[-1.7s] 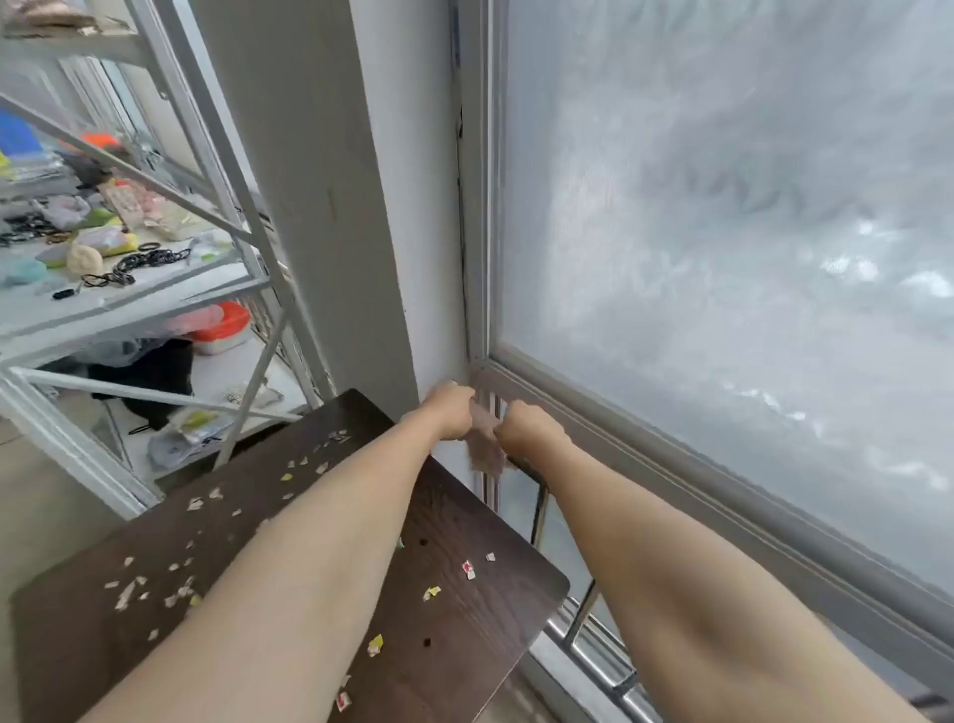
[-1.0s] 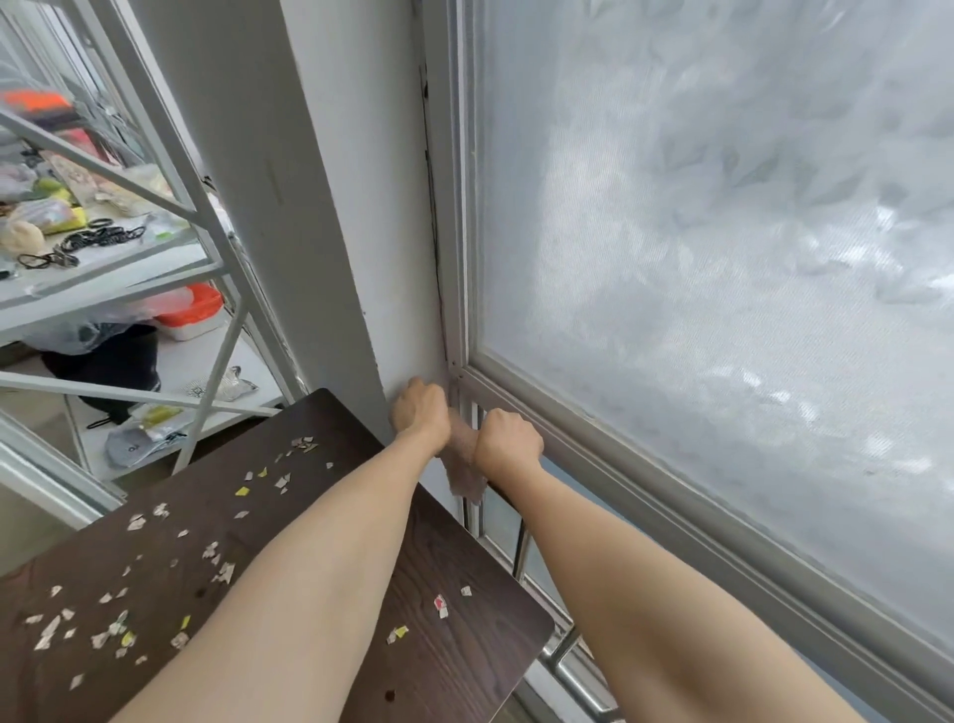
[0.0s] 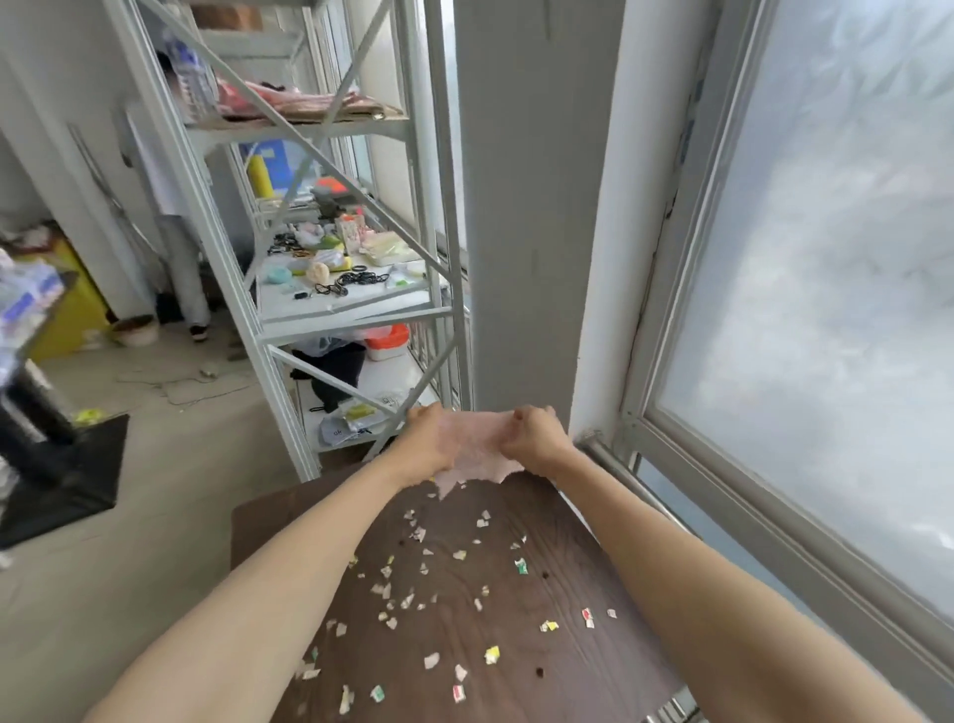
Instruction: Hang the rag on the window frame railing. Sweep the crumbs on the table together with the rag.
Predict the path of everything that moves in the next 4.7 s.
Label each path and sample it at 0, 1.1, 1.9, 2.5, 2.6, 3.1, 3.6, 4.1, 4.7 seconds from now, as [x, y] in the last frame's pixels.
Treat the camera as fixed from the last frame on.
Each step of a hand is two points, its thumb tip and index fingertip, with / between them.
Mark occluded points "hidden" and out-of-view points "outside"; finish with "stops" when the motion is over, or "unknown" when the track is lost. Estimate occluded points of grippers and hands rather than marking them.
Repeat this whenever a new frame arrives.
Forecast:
pink rag: [477, 447] [392, 445] [381, 471] [396, 506] [401, 508] [431, 494] [484, 421] [447, 461] [431, 446]
paper crumbs: [440, 604] [440, 604] [440, 604] [440, 604] [440, 604] [440, 604] [440, 604] [423, 574] [408, 552]
left hand: [448, 460]/[447, 426] [375, 456]/[367, 427] [340, 471]/[356, 436] [366, 486]/[376, 467] [370, 491]/[377, 470] [401, 489]/[397, 485] [423, 469]/[424, 452] [413, 471]/[419, 454] [386, 479]/[392, 459]
right hand: [514, 444]/[514, 440] [422, 419]/[427, 429] [401, 426]/[399, 450] [373, 469]/[391, 492] [383, 484]/[395, 506] [432, 485]/[435, 494] [498, 427]/[499, 427] [469, 483]/[457, 469] [447, 452]/[443, 447]

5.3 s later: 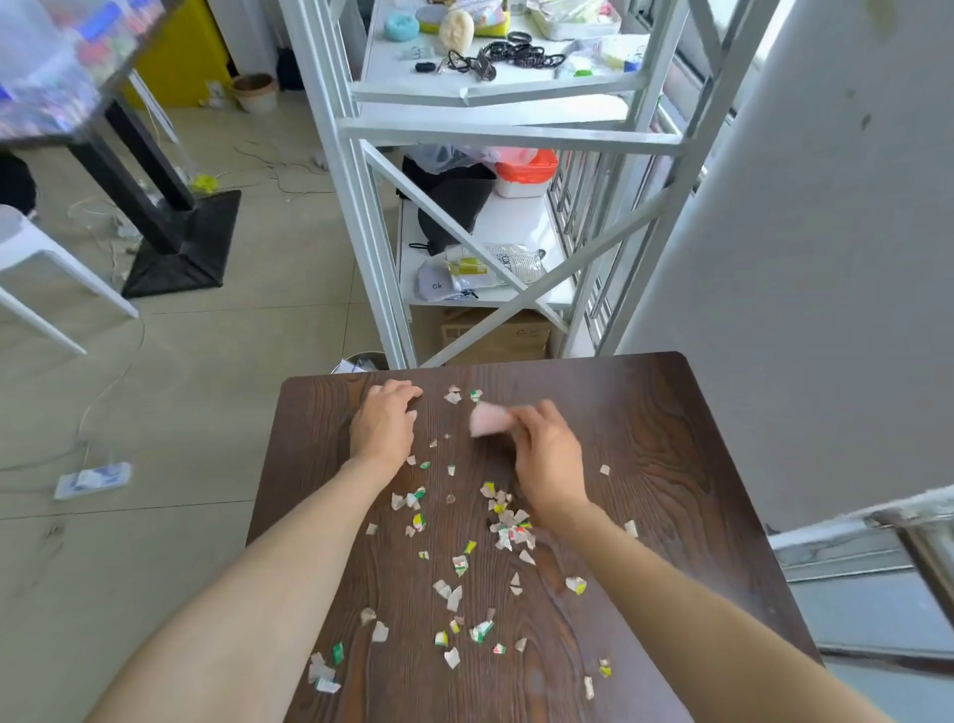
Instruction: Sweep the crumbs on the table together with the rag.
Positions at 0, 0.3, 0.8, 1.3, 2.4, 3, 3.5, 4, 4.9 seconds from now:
pink rag: [490, 419] [463, 364] [414, 520] [379, 433] [334, 603] [504, 465] [419, 614] [502, 535] [596, 488]
paper crumbs: [484, 537] [479, 544] [452, 574] [448, 571] [489, 554] [475, 560] [433, 623] stops
left hand: [408, 407]/[417, 386] [408, 407]/[416, 384] [374, 414]/[394, 391] [288, 472]/[295, 439] [268, 493]/[287, 432] [341, 491]/[364, 441] [379, 485]/[398, 446] [410, 481]/[426, 443] [507, 479]/[525, 447]
right hand: [522, 427]/[512, 421] [488, 381]/[476, 374] [450, 513]/[430, 519] [413, 460]/[393, 434] [376, 584]/[350, 603] [535, 489]/[516, 466] [472, 614]/[432, 598] [540, 575]/[520, 555] [622, 553]/[611, 499]

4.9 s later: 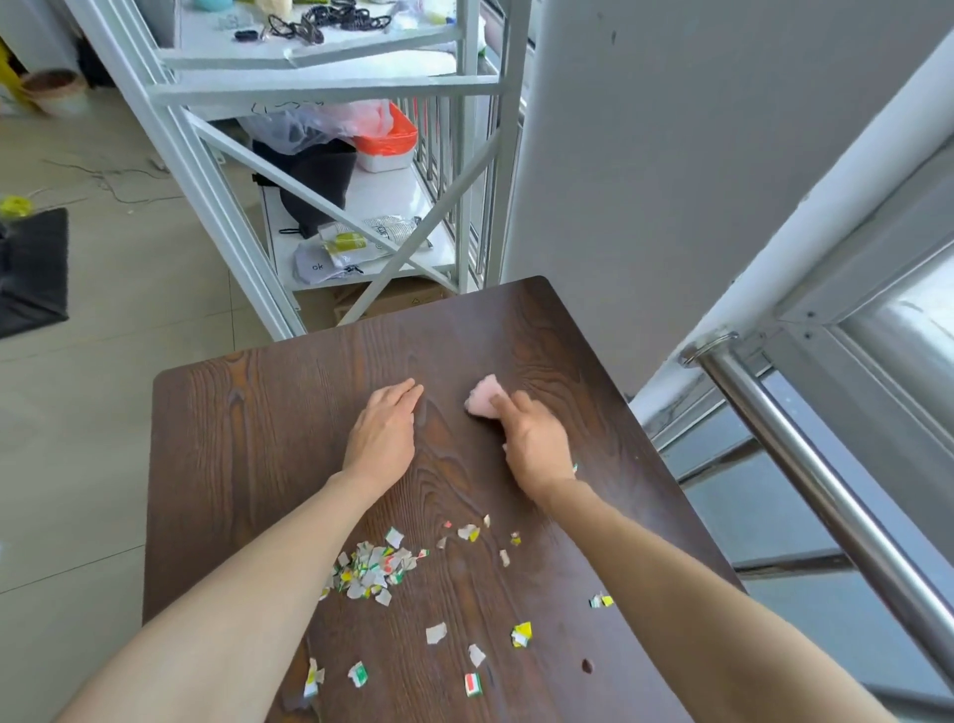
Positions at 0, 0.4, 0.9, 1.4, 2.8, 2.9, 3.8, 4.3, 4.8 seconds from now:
pink rag: [486, 398] [437, 503] [581, 440] [454, 519] [693, 568] [686, 565] [593, 572] [521, 605] [385, 558]
paper crumbs: [380, 566] [378, 562] [388, 563] [386, 561] [393, 539] [393, 539] [393, 539] [393, 539] [359, 555]
left hand: [406, 409]/[417, 378] [413, 416]/[419, 381] [445, 438]/[450, 400] [441, 437]/[450, 401] [440, 459]/[454, 432] [422, 462]/[437, 437] [312, 505]/[341, 473] [224, 570]/[262, 528] [217, 580]/[261, 530]
right hand: [517, 446]/[501, 405] [482, 517]/[454, 490] [599, 474]/[594, 458] [495, 553]/[477, 530] [702, 598]/[710, 573] [689, 597]/[694, 569] [607, 618]/[608, 592] [523, 661]/[531, 607] [398, 592]/[400, 572]

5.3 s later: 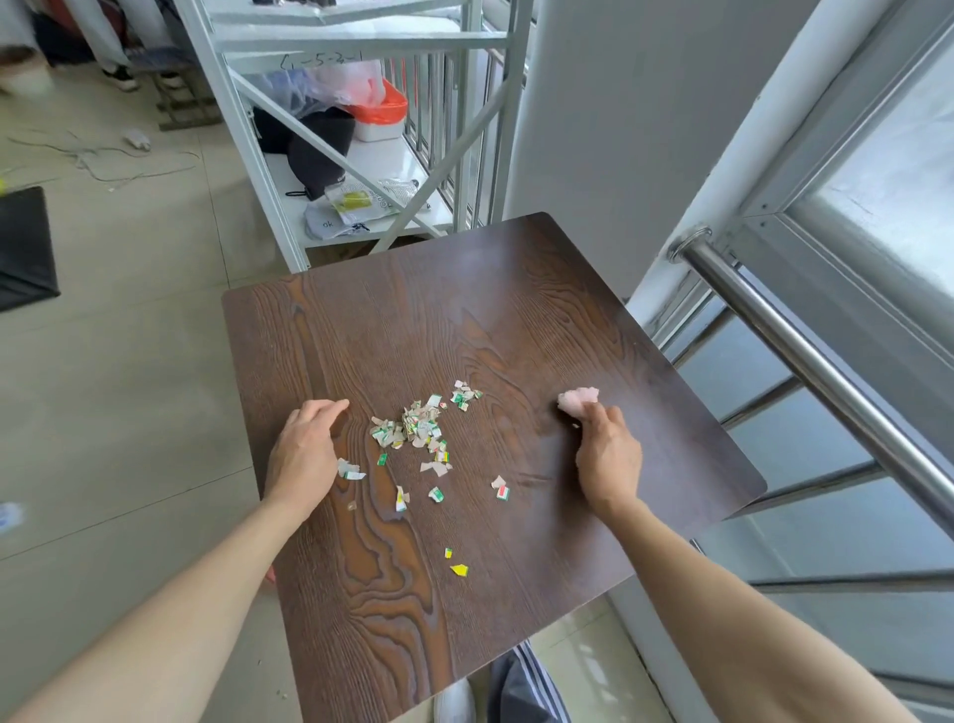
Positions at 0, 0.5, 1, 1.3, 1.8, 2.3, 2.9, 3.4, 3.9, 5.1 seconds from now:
pink rag: [578, 402] [445, 446] [515, 460] [446, 449] [501, 365] [395, 388] [448, 413] [496, 497] [413, 485] [385, 468]
paper crumbs: [419, 428] [415, 430] [415, 430] [415, 430] [406, 426] [385, 453] [372, 454] [372, 454] [369, 455] [315, 426]
left hand: [313, 434]/[342, 401] [318, 434]/[341, 399] [314, 448]/[338, 408] [316, 448]/[338, 407] [312, 435]/[323, 404] [312, 437]/[322, 405] [322, 540]/[320, 506] [343, 572]/[338, 526] [350, 573]/[336, 525] [347, 581]/[335, 539]
right hand: [590, 430]/[577, 407] [466, 470]/[458, 458] [517, 485]/[507, 457] [454, 490]/[446, 475] [518, 379]/[515, 379] [417, 409]/[407, 392] [461, 437]/[450, 426] [517, 524]/[504, 501] [417, 499]/[419, 487] [395, 477]/[399, 466]

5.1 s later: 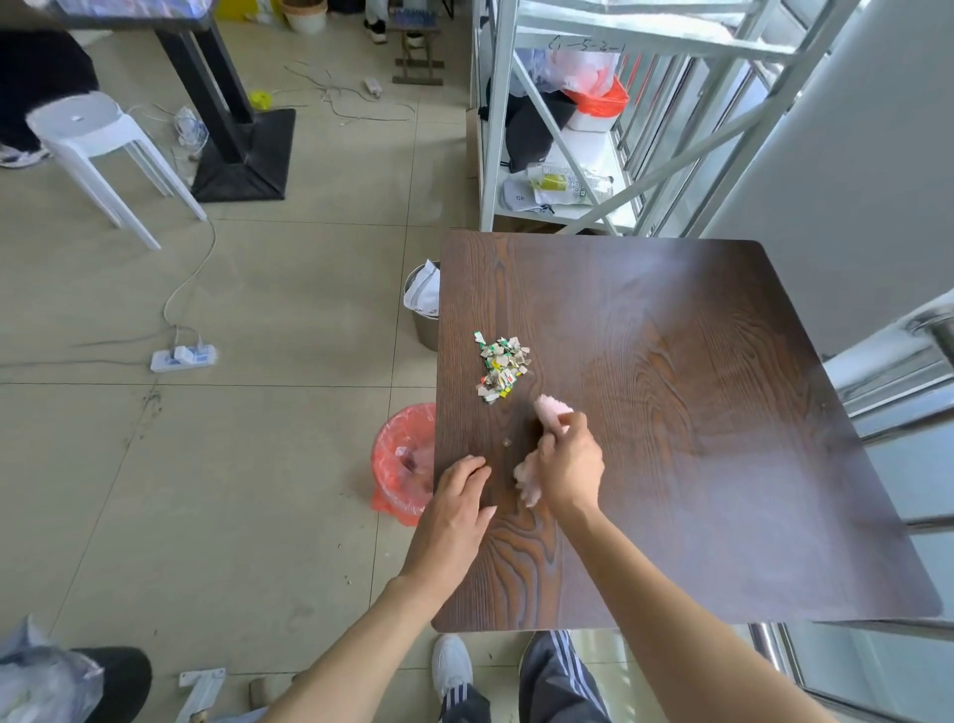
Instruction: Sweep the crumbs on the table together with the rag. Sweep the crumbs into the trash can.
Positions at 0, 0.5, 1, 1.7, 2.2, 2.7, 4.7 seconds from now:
pink rag: [549, 423] [499, 372] [564, 335] [476, 319] [456, 322] [511, 342] [392, 370]
paper crumbs: [502, 365] [493, 351] [495, 360] [465, 362] [466, 366] [469, 365] [400, 457]
left hand: [492, 502]/[490, 464] [490, 515]/[484, 477] [503, 499]/[498, 454] [511, 499]/[502, 452] [513, 498]/[502, 452] [510, 497]/[501, 450] [482, 481]/[469, 447]
right hand: [556, 434]/[559, 427] [506, 384]/[508, 376] [575, 346]/[571, 333] [492, 332]/[480, 321] [486, 330]/[460, 321] [523, 368]/[515, 349] [413, 366]/[409, 353]

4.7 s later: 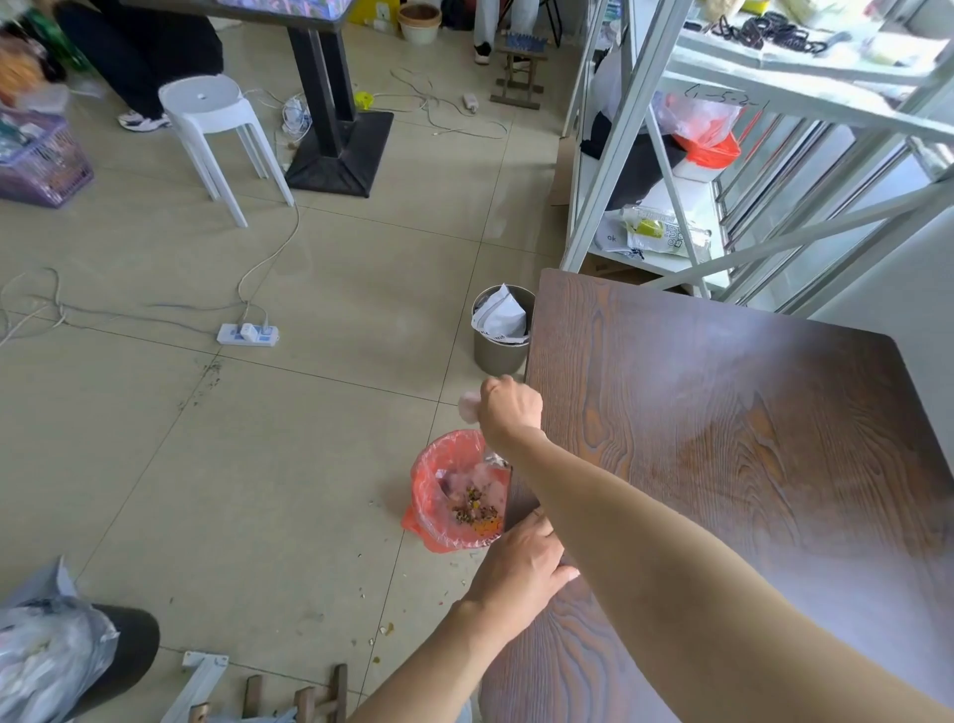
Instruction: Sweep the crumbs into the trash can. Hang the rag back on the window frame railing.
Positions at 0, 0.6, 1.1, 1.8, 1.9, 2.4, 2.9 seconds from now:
pink rag: [473, 408] [518, 394] [587, 438] outside outside outside outside
left hand: [563, 562]/[555, 520] [573, 539]/[579, 503] [587, 431]/[578, 421] [941, 524]/outside outside outside outside
right hand: [496, 409]/[493, 393] [545, 377]/[532, 389] [616, 413]/[605, 432] outside outside outside outside

